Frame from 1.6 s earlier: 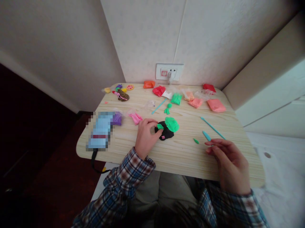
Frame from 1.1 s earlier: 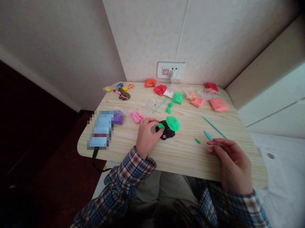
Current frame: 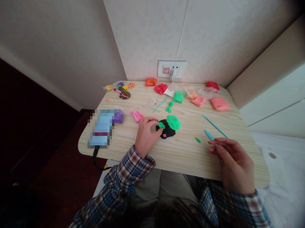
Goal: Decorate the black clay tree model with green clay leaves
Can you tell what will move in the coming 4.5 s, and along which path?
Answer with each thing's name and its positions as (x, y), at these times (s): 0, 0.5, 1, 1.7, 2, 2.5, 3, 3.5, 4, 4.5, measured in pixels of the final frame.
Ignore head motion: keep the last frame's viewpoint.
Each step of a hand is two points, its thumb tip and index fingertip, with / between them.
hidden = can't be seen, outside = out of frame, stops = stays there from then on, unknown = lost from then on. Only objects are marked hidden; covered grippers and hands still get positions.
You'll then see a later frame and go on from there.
small green clay piece: (198, 140) (198, 140) (198, 140) (198, 140) (198, 140) (198, 140) (197, 140) (191, 143) stops
right hand: (216, 146)/(217, 142) (215, 145)/(216, 142) (212, 146)/(215, 142) (215, 146)/(216, 142) (216, 145)/(218, 142) (213, 146)/(212, 143) (199, 141)/(199, 141) (193, 143)/(193, 146) stops

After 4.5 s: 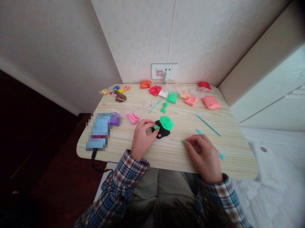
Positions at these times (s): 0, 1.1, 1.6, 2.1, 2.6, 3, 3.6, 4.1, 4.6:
small green clay piece: (184, 141) (184, 142) (183, 142) (183, 142) (185, 142) (189, 147) (195, 155) (187, 152) (187, 159)
teal plastic clay knife: (202, 133) (202, 133) (202, 133) (202, 133) (210, 142) (207, 142) stops
left hand: (157, 130)/(158, 128) (154, 129)/(156, 125) (155, 129)/(156, 125) (155, 130)/(155, 125) (181, 154)/(184, 148) (186, 146)/(185, 142) (200, 158)/(197, 156) (192, 152)/(193, 150) (194, 155)/(187, 161)
right hand: (186, 142)/(186, 143) (187, 142)/(186, 142) (184, 143)/(183, 141) (185, 143)/(183, 141) (212, 140)/(212, 143) (208, 140)/(207, 143) stops

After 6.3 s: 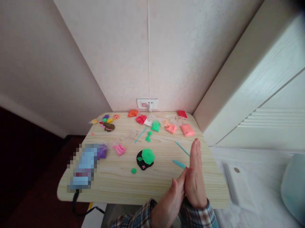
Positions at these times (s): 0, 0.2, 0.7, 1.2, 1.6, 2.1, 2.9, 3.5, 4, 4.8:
small green clay piece: (176, 182) (178, 182) (183, 183) (175, 179) (173, 179) (173, 179) (172, 180) (172, 178) (171, 175) (169, 171)
teal plastic clay knife: (183, 166) (183, 166) (183, 166) (183, 166) (183, 166) (183, 166) (183, 166) (183, 166) (186, 170) (182, 174)
left hand: (174, 171)/(195, 164) (179, 173)/(194, 170) (185, 179)/(179, 180) (175, 176)/(173, 171) (173, 176)/(172, 169) (174, 178)/(171, 170) (173, 179)/(172, 168) (173, 178)/(170, 169) (172, 172)/(174, 172) (167, 175)/(169, 167)
right hand: (185, 173)/(191, 148) (181, 169)/(184, 146) (186, 187)/(179, 159) (176, 181)/(175, 175) (176, 180)/(174, 177) (172, 180)/(169, 177) (171, 180)/(171, 180) (170, 179)/(170, 177) (188, 169)/(188, 168) (180, 173)/(181, 173)

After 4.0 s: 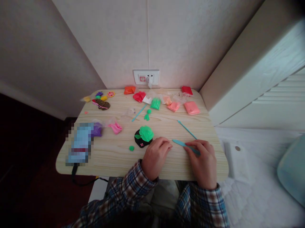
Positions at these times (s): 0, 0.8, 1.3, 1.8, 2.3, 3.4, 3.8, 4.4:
teal plastic clay knife: (186, 146) (182, 150) (175, 152) (176, 157) (174, 162) (170, 163) (170, 161) (171, 161)
left hand: (170, 148)/(172, 148) (165, 151)/(167, 144) (161, 154)/(168, 148) (158, 154)/(167, 145) (157, 156)/(167, 148) (161, 155)/(168, 146) stops
right hand: (188, 146)/(188, 145) (179, 149)/(180, 150) (175, 153)/(175, 153) (175, 152)/(175, 150) (172, 155)/(172, 152) (172, 164)/(167, 153) (170, 164)/(168, 153) (171, 162)/(169, 152)

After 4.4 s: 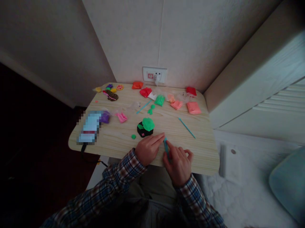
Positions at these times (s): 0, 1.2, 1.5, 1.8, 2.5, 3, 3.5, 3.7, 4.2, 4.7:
teal plastic clay knife: (167, 148) (175, 144) (179, 141) (179, 142) (168, 143) (174, 139) (181, 140) (175, 140) (178, 140) (174, 143)
left hand: (159, 144)/(167, 137) (162, 146)/(167, 141) (161, 147)/(167, 141) (162, 149)/(167, 142) (162, 152)/(167, 142) stops
right hand: (166, 151)/(166, 142) (174, 144)/(173, 140) (180, 142)/(177, 139) (180, 143)/(178, 139) (171, 145)/(168, 138) (175, 143)/(173, 136) (178, 138)/(180, 139) (173, 139)/(176, 142) (178, 141)/(175, 136) (172, 143)/(169, 144)

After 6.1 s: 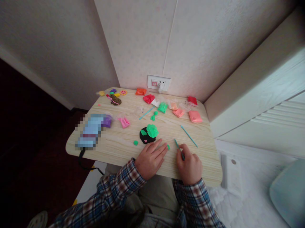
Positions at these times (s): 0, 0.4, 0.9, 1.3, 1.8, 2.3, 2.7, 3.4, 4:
teal plastic clay knife: (180, 150) (179, 151) (178, 151) (178, 151) (175, 154) (186, 155) (187, 154) (187, 153) (182, 156)
left hand: (164, 159)/(169, 148) (164, 158)/(168, 146) (165, 158)/(166, 146) (165, 158)/(168, 148) (170, 163)/(168, 148) (169, 151)/(171, 145) (169, 152)/(165, 152) (171, 150)/(168, 152) (177, 173)/(174, 155)
right hand: (180, 150)/(178, 149) (178, 151)/(176, 150) (174, 151)/(172, 150) (176, 151)/(174, 150) (175, 153)/(173, 152) (184, 153)/(183, 153) (185, 153)/(184, 153) (186, 152)/(184, 150) (182, 156)/(181, 151)

